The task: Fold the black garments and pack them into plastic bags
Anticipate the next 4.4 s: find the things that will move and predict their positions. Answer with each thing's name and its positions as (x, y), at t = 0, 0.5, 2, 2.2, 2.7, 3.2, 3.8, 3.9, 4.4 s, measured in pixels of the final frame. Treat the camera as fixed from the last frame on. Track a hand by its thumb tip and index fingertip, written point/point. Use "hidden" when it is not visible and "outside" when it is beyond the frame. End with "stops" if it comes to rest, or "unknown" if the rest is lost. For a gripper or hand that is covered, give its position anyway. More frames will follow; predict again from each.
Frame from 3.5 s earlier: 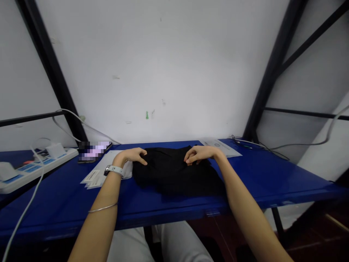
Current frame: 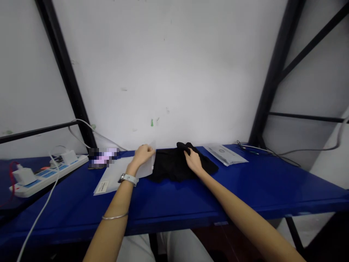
black garment: (185, 150) (173, 163) (172, 163) (170, 161) (170, 158) (168, 155) (167, 155) (166, 155) (163, 157)
frosted plastic bag: (140, 164) (154, 164) (160, 158) (159, 155) (160, 156) (165, 154) (165, 155) stops
left hand: (153, 152)/(152, 156) (165, 158)/(165, 163) (168, 163)/(167, 163) (166, 158)/(167, 161) (168, 155)/(167, 160) (170, 156)/(170, 160) (170, 156)/(168, 162) (170, 159)/(167, 163) (164, 163)/(163, 163)
right hand: (186, 150)/(186, 148) (175, 165)/(168, 154) (170, 170)/(165, 158) (170, 167)/(167, 161) (167, 162)/(164, 161) (164, 158)/(163, 154) (165, 160)/(160, 157) (164, 159)/(159, 155) (167, 164)/(165, 161)

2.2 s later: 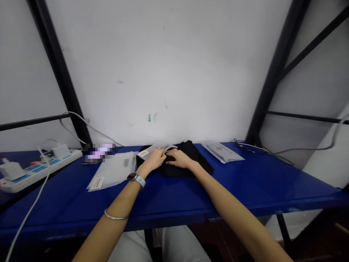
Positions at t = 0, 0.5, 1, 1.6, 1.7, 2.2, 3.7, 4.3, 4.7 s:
black garment: (167, 158) (167, 155) (165, 151) (164, 152) (163, 152) (159, 153) (169, 140) hidden hidden
frosted plastic bag: (155, 151) (156, 153) (161, 150) (162, 151) (161, 151) (159, 152) (165, 138) (223, 147) (226, 146)
left hand: (163, 155)/(164, 158) (165, 151)/(164, 156) (166, 152)/(167, 157) (167, 153)/(164, 159) (167, 156)/(163, 159) (160, 160)/(160, 159) (146, 135)/(143, 134) (151, 153)/(152, 152) (150, 152)/(148, 154)
right hand: (167, 163)/(164, 158) (164, 159)/(161, 158) (160, 155)/(159, 150) (161, 156)/(157, 153) (161, 156)/(156, 152) (164, 160)/(162, 157) (184, 134)/(180, 135) (206, 149)/(207, 143) (190, 151)/(189, 156)

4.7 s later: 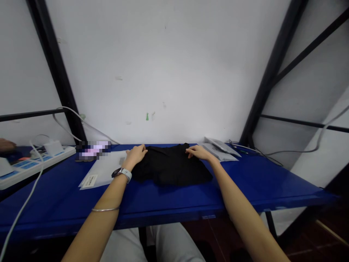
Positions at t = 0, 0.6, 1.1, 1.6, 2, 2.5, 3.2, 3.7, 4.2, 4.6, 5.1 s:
black garment: (169, 164) (169, 168) (168, 169) (167, 168) (155, 153) (169, 157) (175, 154) (179, 157) (181, 154) (180, 156) (181, 153)
frosted plastic bag: (104, 170) (104, 170) (104, 170) (104, 170) (104, 170) (104, 170) (104, 170) (104, 168) (106, 168) (108, 167) (115, 161)
left hand: (147, 150)/(145, 152) (141, 148)/(143, 148) (136, 144)/(139, 148) (142, 161)/(141, 157) (152, 138)/(151, 138) (159, 150)/(156, 153) (159, 135)/(167, 137) (131, 155)/(129, 153) (127, 161)/(127, 160) (126, 159)/(125, 160) (132, 148)/(131, 150)
right hand: (186, 150)/(186, 155) (187, 150)/(185, 150) (202, 141)/(201, 151) (194, 167)/(189, 163) (163, 158)/(166, 139) (181, 153)/(178, 150) (178, 152)/(176, 148) (174, 163)/(170, 149) (174, 161)/(174, 151) (171, 170)/(175, 150) (181, 151)/(178, 142)

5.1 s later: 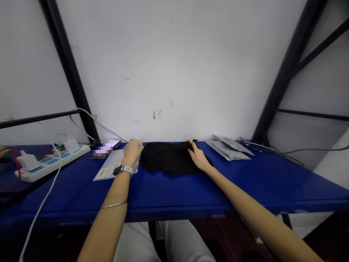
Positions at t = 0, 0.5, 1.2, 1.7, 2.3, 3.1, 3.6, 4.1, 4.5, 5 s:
black garment: (189, 151) (187, 150) (170, 160) (167, 159) (172, 153) (168, 150) (165, 150) (167, 150) (170, 150) (170, 151)
frosted plastic bag: (125, 159) (154, 158) (152, 158) (153, 156) (170, 145) (164, 144) (162, 145) (169, 143) stops
left hand: (141, 146)/(140, 148) (166, 154)/(166, 157) (167, 149)/(169, 152) (167, 147)/(170, 148) (165, 155)/(166, 157) (164, 150)/(166, 152) (166, 152)/(167, 154) (164, 149)/(166, 152) (155, 154)/(159, 151) (156, 154)/(160, 152)
right hand: (189, 149)/(186, 140) (192, 150)/(186, 144) (174, 167)/(162, 160) (165, 164)/(157, 159) (171, 163)/(167, 151) (165, 159)/(160, 152) (163, 158)/(159, 159) unknown

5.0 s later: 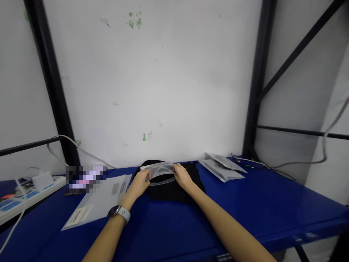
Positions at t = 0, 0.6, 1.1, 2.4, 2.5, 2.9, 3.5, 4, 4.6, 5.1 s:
black garment: hidden hidden hidden (170, 182) (170, 182) (170, 186) (172, 200) (171, 202) (168, 200) (156, 172)
frosted plastic bag: (160, 171) (161, 172) (160, 171) (210, 151) (213, 159) (213, 164) stops
left hand: (146, 182)/(150, 179) (152, 178)/(150, 180) (148, 179)/(148, 179) (151, 180)/(153, 175) (152, 182)/(154, 178) (153, 175)/(153, 177) (143, 179)/(144, 177) (140, 171)/(142, 171) (138, 193)/(139, 189) (149, 159)/(150, 157)
right hand: (178, 172)/(173, 171) (159, 181)/(157, 173) (169, 172)/(167, 173) (220, 158)/(214, 147) (219, 162)/(213, 152) (183, 175)/(180, 170) (189, 175)/(188, 175) (194, 170)/(194, 171) (185, 192)/(182, 191) (159, 177)/(161, 162)

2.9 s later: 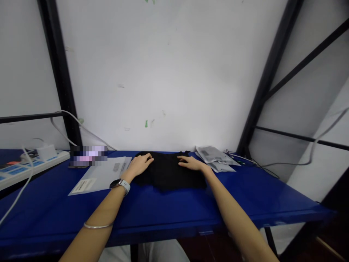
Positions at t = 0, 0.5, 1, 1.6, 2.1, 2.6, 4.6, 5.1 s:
black garment: (167, 171) (168, 183) (169, 182) (165, 181) (157, 156) (165, 163) (177, 155) (161, 165)
frosted plastic bag: (102, 175) (102, 175) (102, 175) (102, 175) (102, 175) (102, 175) (130, 166) (138, 167)
left hand: (153, 159)/(152, 161) (143, 162)/(144, 160) (144, 153)/(144, 154) (138, 173)/(139, 169) (152, 144)/(152, 143) (154, 154)/(153, 158) (143, 156)/(142, 160) (154, 164)/(150, 167)
right hand: (181, 163)/(178, 158) (186, 164)/(185, 164) (193, 158)/(192, 159) (182, 176)/(179, 176) (160, 160)/(162, 148) (175, 156)/(173, 154) (181, 156)/(178, 156) (165, 171)/(158, 160)

